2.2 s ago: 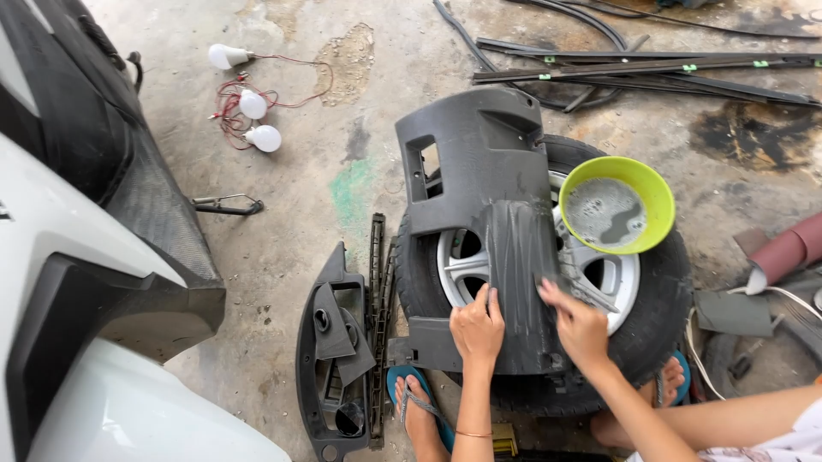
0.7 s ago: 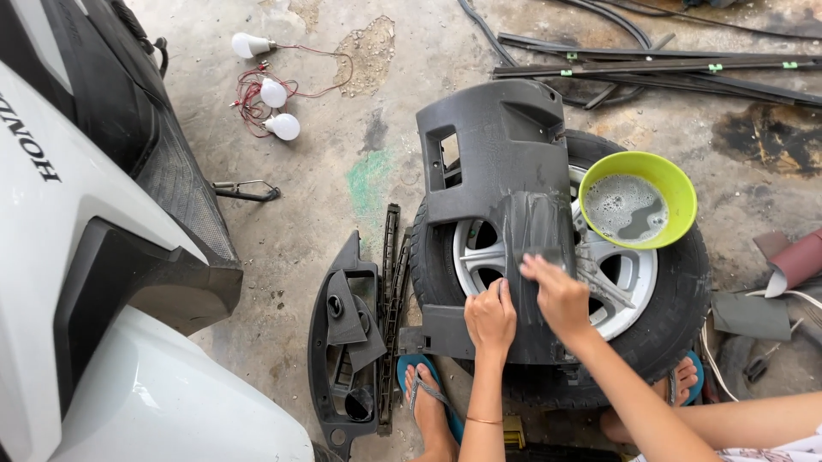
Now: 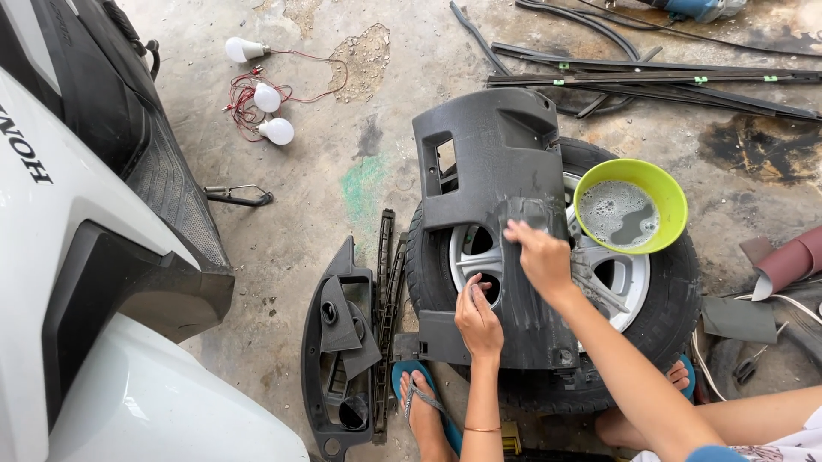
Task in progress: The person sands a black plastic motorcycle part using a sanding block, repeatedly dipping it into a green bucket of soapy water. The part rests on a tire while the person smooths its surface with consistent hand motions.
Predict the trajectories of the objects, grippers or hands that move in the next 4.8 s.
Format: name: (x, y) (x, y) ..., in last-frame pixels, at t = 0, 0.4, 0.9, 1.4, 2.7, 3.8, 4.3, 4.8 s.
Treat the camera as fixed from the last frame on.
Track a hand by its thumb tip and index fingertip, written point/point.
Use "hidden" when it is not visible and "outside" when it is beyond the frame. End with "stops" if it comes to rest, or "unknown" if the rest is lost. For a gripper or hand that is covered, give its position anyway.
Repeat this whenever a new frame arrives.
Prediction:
small gray sandpaper piece: (524, 216) (526, 310) (532, 272) (597, 219) (553, 247) (517, 321) (526, 340) (530, 334)
black plastic panel with cutouts: (514, 222) (515, 220) (516, 221) (510, 220) (500, 214) (499, 206) (505, 207) (510, 205)
left hand: (474, 289)/(482, 276) (471, 286)/(480, 273) (471, 284)/(479, 273) (469, 282)/(477, 274) (471, 276)/(476, 275) (486, 281)/(480, 297) (492, 282)/(487, 304) (496, 279)/(491, 312)
right hand: (527, 239)/(508, 233) (530, 332)/(503, 323) (543, 285)/(522, 286) (610, 210)/(614, 196) (553, 248)/(551, 227) (524, 347)/(503, 318) (517, 368)/(504, 340) (523, 360)/(510, 330)

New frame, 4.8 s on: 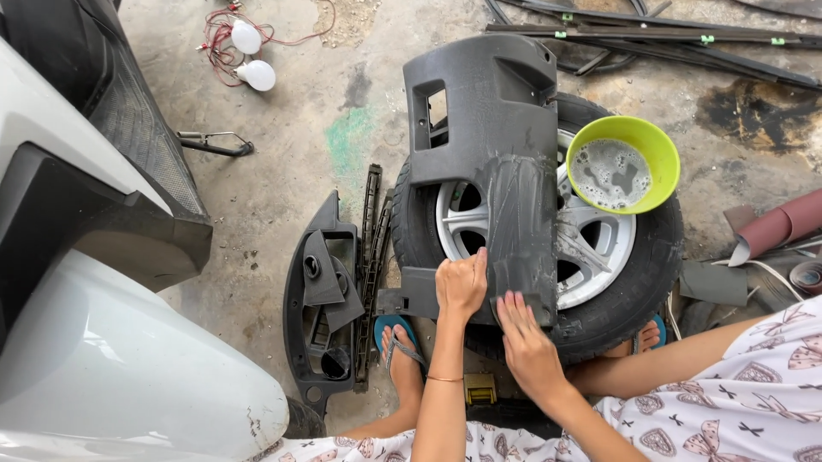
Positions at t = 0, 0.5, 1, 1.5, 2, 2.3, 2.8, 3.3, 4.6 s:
small gray sandpaper piece: (516, 305) (516, 297) (515, 301) (514, 315) (514, 300) (525, 316) (531, 312) (547, 274) (544, 265)
left hand: (486, 250)/(479, 282) (488, 253)/(478, 284) (488, 251)/(478, 281) (486, 250)/(475, 281) (487, 252)/(473, 282) (488, 253)/(473, 282) (494, 256)/(482, 268) stops
right hand: (508, 330)/(497, 301) (513, 319)/(501, 292) (512, 327)/(498, 299) (511, 340)/(497, 314) (513, 327)/(503, 297) (519, 346)/(507, 319) (524, 336)/(512, 306) (545, 295)/(543, 263) (541, 283)/(537, 254)

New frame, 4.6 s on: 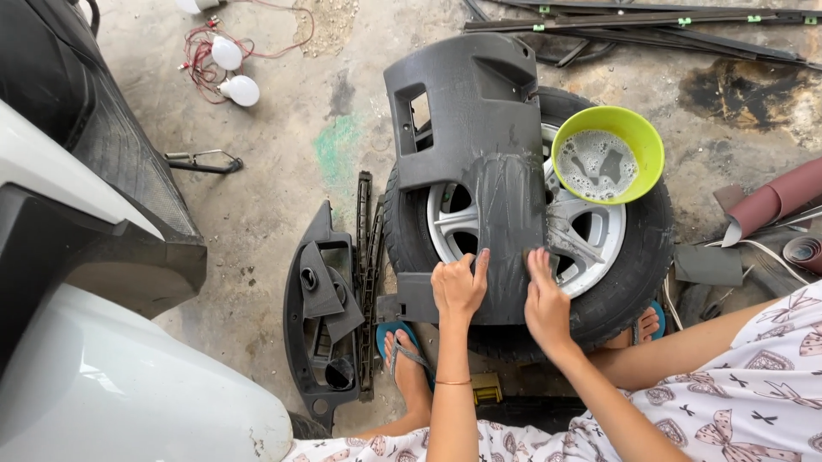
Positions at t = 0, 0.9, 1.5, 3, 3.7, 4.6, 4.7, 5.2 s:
small gray sandpaper piece: (537, 263) (511, 260) (506, 253) (482, 276) (473, 262) (473, 267) (475, 264) (468, 260)
black plastic panel with cutouts: (495, 173) (499, 174) (500, 178) (507, 161) stops
left hand: (489, 253)/(476, 264) (487, 255)/(476, 277) (472, 251)/(479, 268) (535, 292)/(514, 272) (493, 265)/(471, 250) (482, 271)/(456, 262) (482, 270)/(472, 263) (481, 278)/(469, 248)
right hand: (535, 281)/(529, 252) (500, 288)/(491, 261) (495, 279)/(484, 254) (487, 224)/(482, 224) stops

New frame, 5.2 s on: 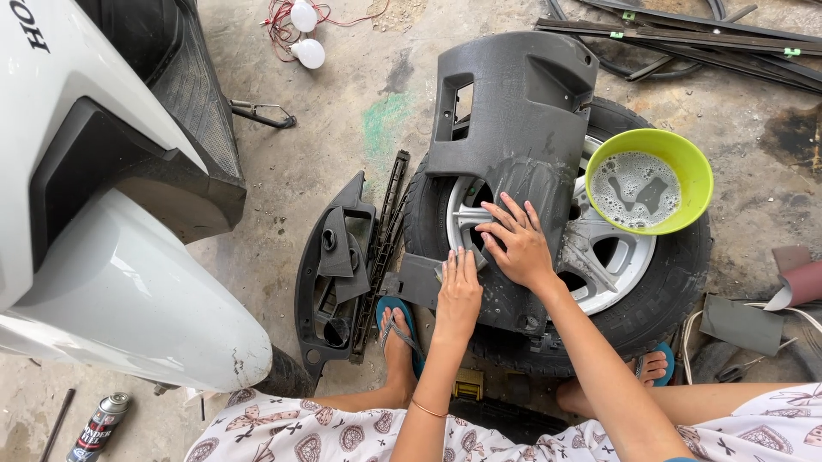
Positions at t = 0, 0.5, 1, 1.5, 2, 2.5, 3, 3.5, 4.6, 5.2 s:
small gray sandpaper piece: (466, 263) (485, 292) (456, 263) (466, 263) (490, 291) (470, 263) (477, 259) (477, 288) (472, 298) (488, 290)
black plastic panel with cutouts: (515, 173) (518, 175) (521, 174) (518, 174) (516, 174) (512, 178) (509, 182) (500, 184) (513, 177) (513, 176)
left hand: (476, 284)/(469, 252) (483, 304)/(492, 281) (462, 280)/(466, 251) (472, 278)/(472, 258) (498, 302)/(505, 283) (472, 278)/(480, 254) (481, 272)/(484, 248) (463, 280)/(473, 272) (448, 295)/(455, 300) (451, 294)/(456, 292)
right hand: (482, 235)/(478, 231) (488, 232)/(479, 227) (490, 230)/(482, 224) (490, 231)/(482, 226) (487, 230)/(481, 226) (522, 200)/(491, 206) (510, 211)/(485, 212) (489, 279)/(477, 254) (488, 318)/(465, 290) (504, 305)/(478, 279)

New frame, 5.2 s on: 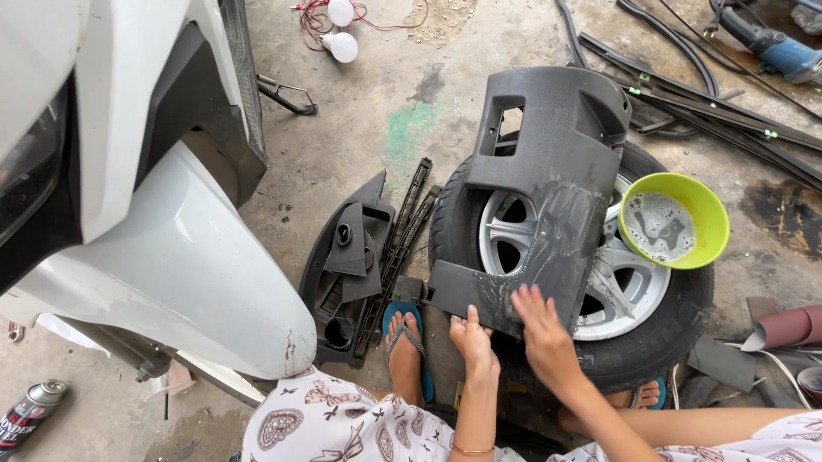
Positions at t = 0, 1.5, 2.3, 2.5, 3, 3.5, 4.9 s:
small gray sandpaper piece: (523, 307) (526, 336) (524, 340) (561, 314) (560, 324) (516, 338) (533, 268)
left hand: (469, 307)/(473, 306) (464, 315)/(463, 310) (473, 316)/(484, 333) (473, 320)/(490, 315) (472, 322)/(487, 317) (469, 321)/(485, 327) (479, 330)/(496, 329)
right hand: (535, 323)/(516, 295) (532, 358)/(520, 330) (533, 358)/(520, 335) (558, 339)/(559, 308) (558, 345)/(557, 315) (521, 357)/(512, 331) (537, 289)/(517, 264)

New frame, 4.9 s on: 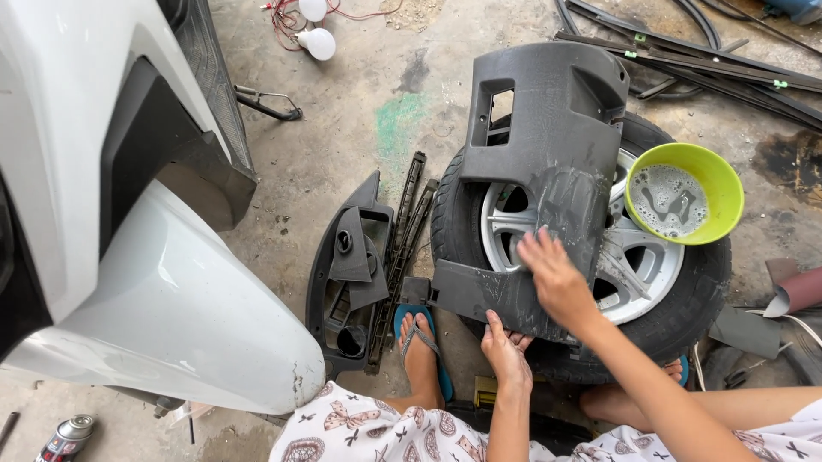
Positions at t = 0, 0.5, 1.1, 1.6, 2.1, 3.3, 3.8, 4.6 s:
small gray sandpaper piece: (537, 246) (511, 322) (510, 279) (512, 306) (547, 259) (514, 346) (570, 295) (573, 283)
black plastic panel with cutouts: (552, 185) (554, 191) (556, 186) (552, 192) (551, 195) stops
left hand: (489, 313)/(506, 311) (492, 320)/(503, 309) (487, 313)/(502, 307) (483, 314)/(497, 306) (481, 318)/(494, 309) (477, 325)/(497, 318) (473, 321)/(496, 318) (472, 323)/(490, 315)
right hand: (543, 266)/(520, 243) (522, 330)/(503, 315) (521, 293)/(503, 269) (533, 312)/(505, 300) (546, 277)/(541, 251) (521, 362)/(508, 339) (570, 314)/(566, 287) (567, 305)/(574, 272)

